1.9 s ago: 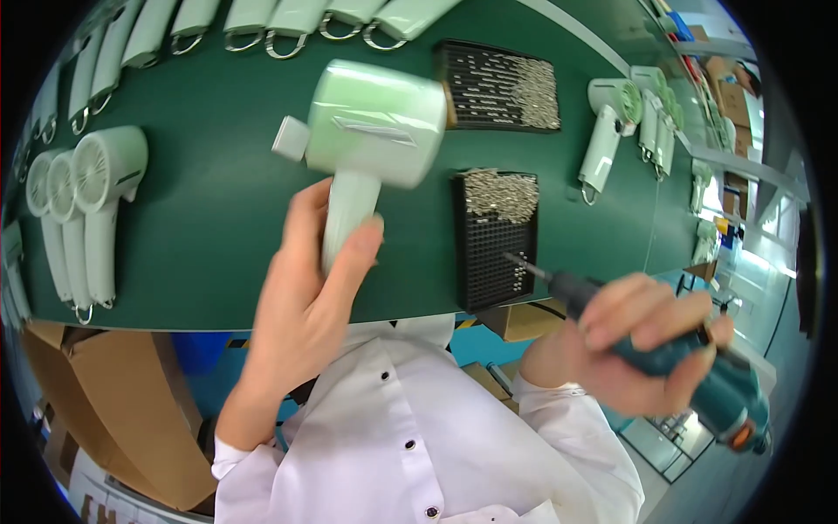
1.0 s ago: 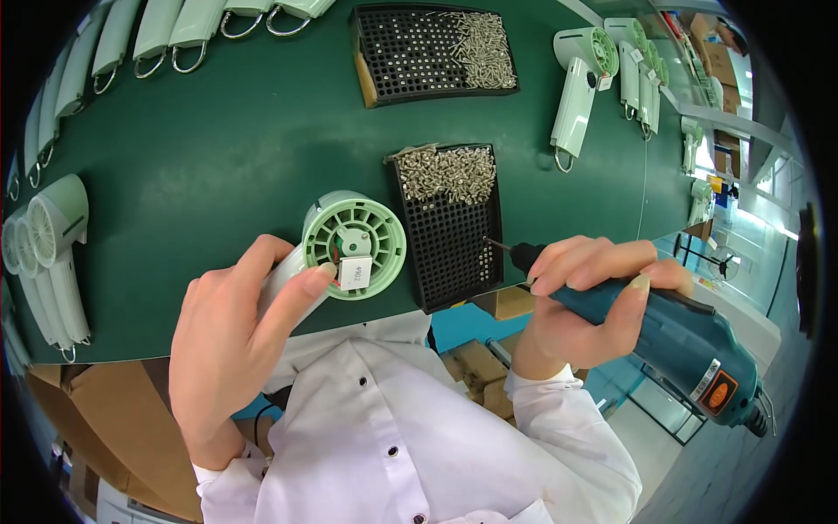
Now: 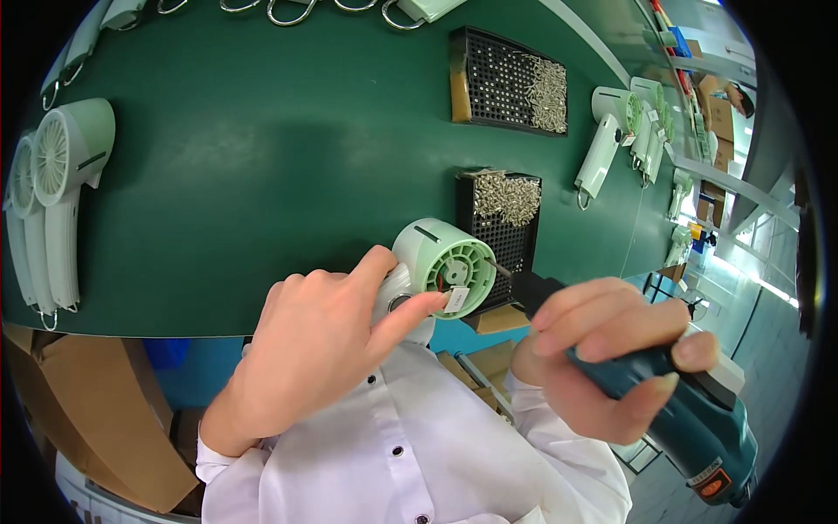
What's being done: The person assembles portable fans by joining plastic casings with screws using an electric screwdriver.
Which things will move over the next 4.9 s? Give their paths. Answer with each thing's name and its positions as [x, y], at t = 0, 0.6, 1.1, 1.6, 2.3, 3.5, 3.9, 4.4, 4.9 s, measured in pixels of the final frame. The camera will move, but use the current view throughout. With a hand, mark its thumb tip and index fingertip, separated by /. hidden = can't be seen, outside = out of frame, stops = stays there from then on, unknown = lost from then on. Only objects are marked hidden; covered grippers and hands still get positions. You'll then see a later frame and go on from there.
teal electric screwdriver: [648, 383] [655, 368] [658, 348] [650, 340] [659, 367] [645, 339] [644, 343] [645, 345] [650, 399]
right hand: [661, 411]/[695, 343] [648, 370]/[664, 315] [668, 336]/[687, 306] [653, 313]/[662, 292] [689, 373]/[695, 339] [658, 325]/[663, 299] [653, 325]/[657, 306] [650, 323]/[658, 300] [690, 427]/[706, 377]

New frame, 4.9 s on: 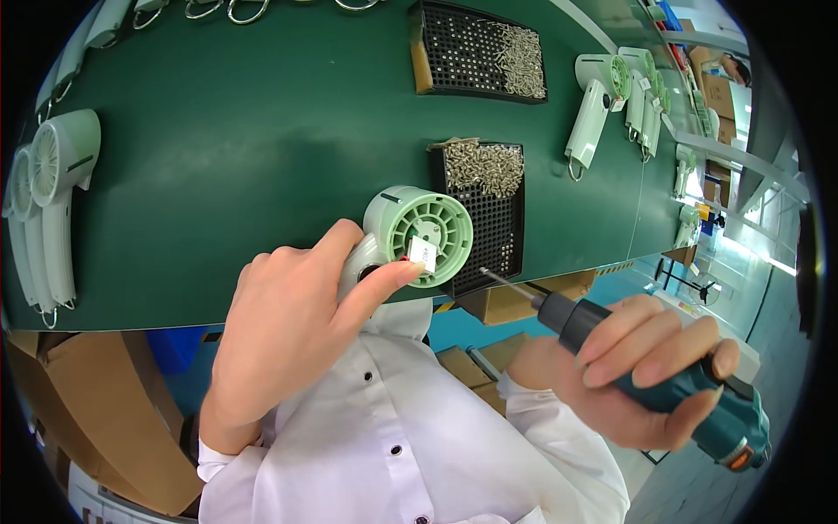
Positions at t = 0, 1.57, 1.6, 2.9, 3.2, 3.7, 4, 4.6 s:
teal electric screwdriver: [661, 380] [650, 329] [649, 326] [614, 407] [537, 422] [632, 399] [682, 334] [662, 306]
mint green handheld fan: [371, 266] [365, 264] [365, 263] [391, 284] [394, 283] [390, 277] [326, 148] [361, 97]
left hand: [395, 274]/[346, 270] [393, 273]/[345, 274] [395, 272]/[344, 275] [407, 298]/[353, 291] [395, 300]/[358, 284] [408, 286]/[357, 281] [351, 137]/[293, 159] [64, 145]/[45, 148]
right hand: [710, 413]/[726, 350] [660, 316]/[674, 279] [658, 313]/[673, 276] [670, 468]/[712, 368] [583, 469]/[619, 364] [631, 465]/[678, 337] [722, 345]/[738, 293] [658, 272]/[667, 251]

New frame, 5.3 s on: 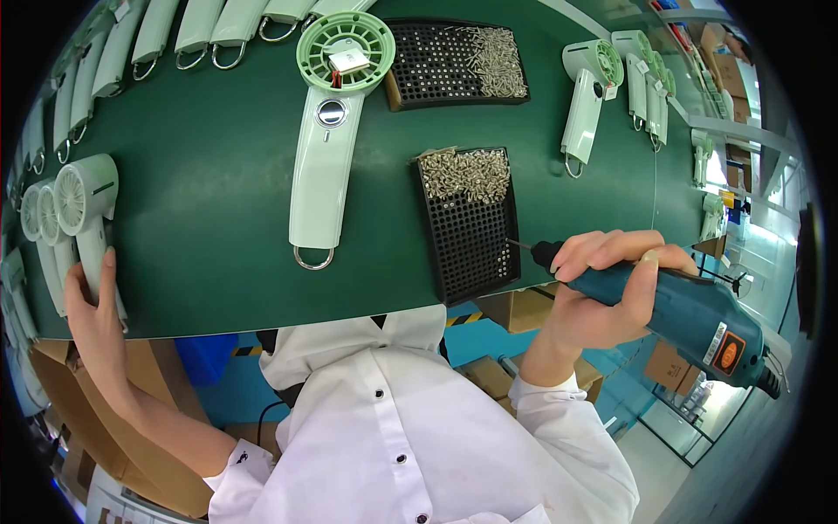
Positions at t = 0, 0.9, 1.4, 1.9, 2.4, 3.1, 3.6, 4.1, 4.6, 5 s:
teal electric screwdriver: [661, 304] [670, 303] [660, 308] [664, 327] [525, 307] [397, 375] [298, 464] [271, 466] [349, 492] [671, 318]
mint green handheld fan: [92, 236] [242, 183] [211, 177] [230, 180] [258, 174] [269, 165] [271, 162] [271, 162] [254, 169] [199, 246]
left hand: [100, 257]/[87, 262] [251, 236]/[267, 191] [243, 212]/[244, 172] [251, 218]/[259, 178] [254, 219]/[280, 177] [260, 216]/[283, 169] [258, 213]/[283, 168] [263, 214]/[283, 168] [242, 208]/[276, 179] [221, 269]/[185, 226]
right hand: [654, 264]/[659, 245] [673, 265]/[683, 233] [660, 265]/[664, 236] [690, 310]/[704, 263] [671, 299]/[615, 179] [532, 444]/[399, 268] outside/[239, 489] outside/[239, 468] outside/[357, 510] [691, 300]/[703, 256]

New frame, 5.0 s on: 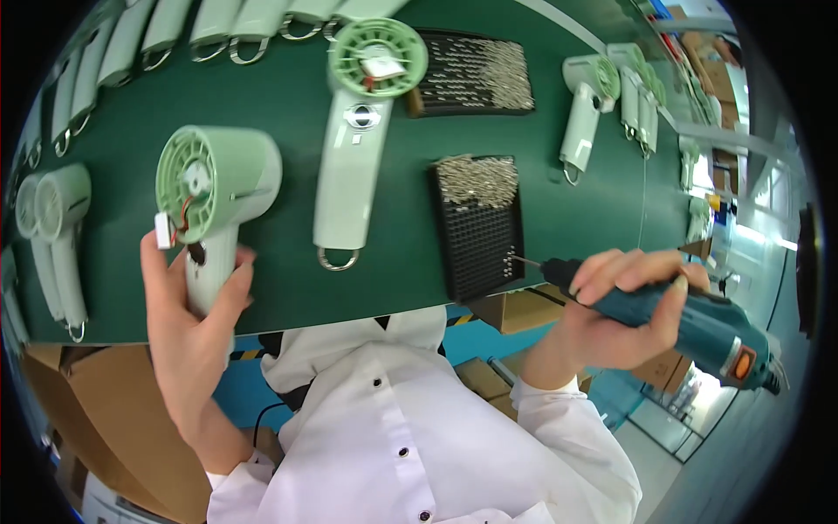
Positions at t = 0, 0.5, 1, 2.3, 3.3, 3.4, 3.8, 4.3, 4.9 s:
teal electric screwdriver: [668, 312] [658, 306] [656, 308] [365, 402] [645, 366] [659, 350] [656, 316] [651, 319] [530, 447]
mint green handheld fan: [212, 242] [229, 248] [223, 253] [309, 307] [290, 305] [284, 307] [281, 311] [284, 311] [303, 294]
left hand: [240, 266]/[200, 221] [211, 242]/[218, 226] [214, 245]/[212, 218] [323, 319]/[287, 294] [295, 302]/[282, 293] [277, 301]/[274, 297] [282, 288]/[277, 288] [281, 285]/[278, 286] [320, 292]/[293, 295]
right hand: [685, 296]/[695, 258] [660, 278]/[664, 252] [655, 280]/[656, 257] [413, 481]/[351, 341] [698, 412]/[729, 327] [691, 366]/[709, 302] [659, 292]/[667, 259] [661, 294]/[663, 264] outside/[643, 475]

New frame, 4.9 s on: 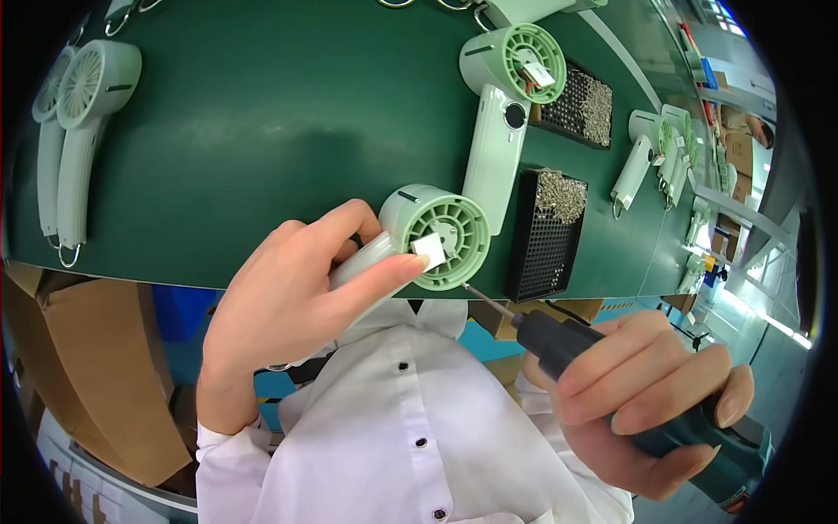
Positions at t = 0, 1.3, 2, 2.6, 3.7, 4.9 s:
teal electric screwdriver: [651, 409] [665, 414] [673, 348] [675, 388] [602, 422] [662, 343]
mint green handheld fan: [386, 262] [393, 265] [382, 291] [411, 286] [431, 292] [352, 100]
left hand: [415, 263]/[366, 260] [419, 270]/[376, 265] [393, 270]/[367, 266] [434, 291]/[389, 280] [439, 299]/[399, 278] [392, 69]/[359, 91]
right hand: [686, 486]/[730, 403] [691, 453]/[719, 400] [673, 325]/[685, 306] [705, 416]/[726, 367] [606, 437]/[648, 370] [685, 348]/[693, 320]

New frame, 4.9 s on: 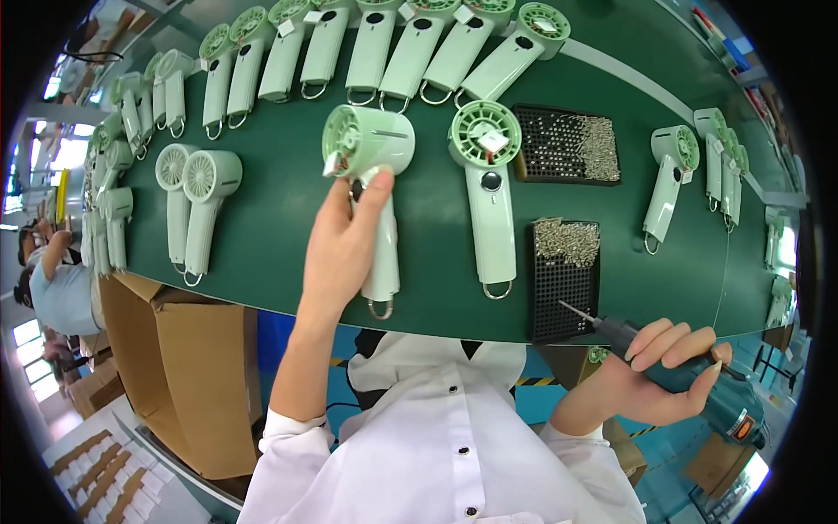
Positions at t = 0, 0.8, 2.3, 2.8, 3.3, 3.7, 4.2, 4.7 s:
teal electric screwdriver: [683, 375] [702, 363] [629, 411] [466, 362] [383, 405] [425, 405] [692, 388] [686, 380]
mint green handheld fan: [372, 194] [430, 168] stops
mint green handheld fan: [204, 208] [204, 208] [332, 221] [340, 235] [346, 235] [346, 229] [325, 297] [428, 342]
left hand: [386, 171]/[384, 184] [197, 177]/[175, 177] [343, 246]/[360, 225] [367, 265]/[361, 233] [370, 259]/[360, 230] [373, 255]/[367, 226] [338, 302]/[312, 258] [428, 364]/[423, 318]
right hand: [714, 379]/[719, 342] [719, 357]/[729, 324] [677, 446]/[695, 378] [523, 393]/[488, 314] [381, 462]/[394, 390] [433, 449]/[430, 382] [712, 371]/[727, 335] [694, 359]/[704, 333]

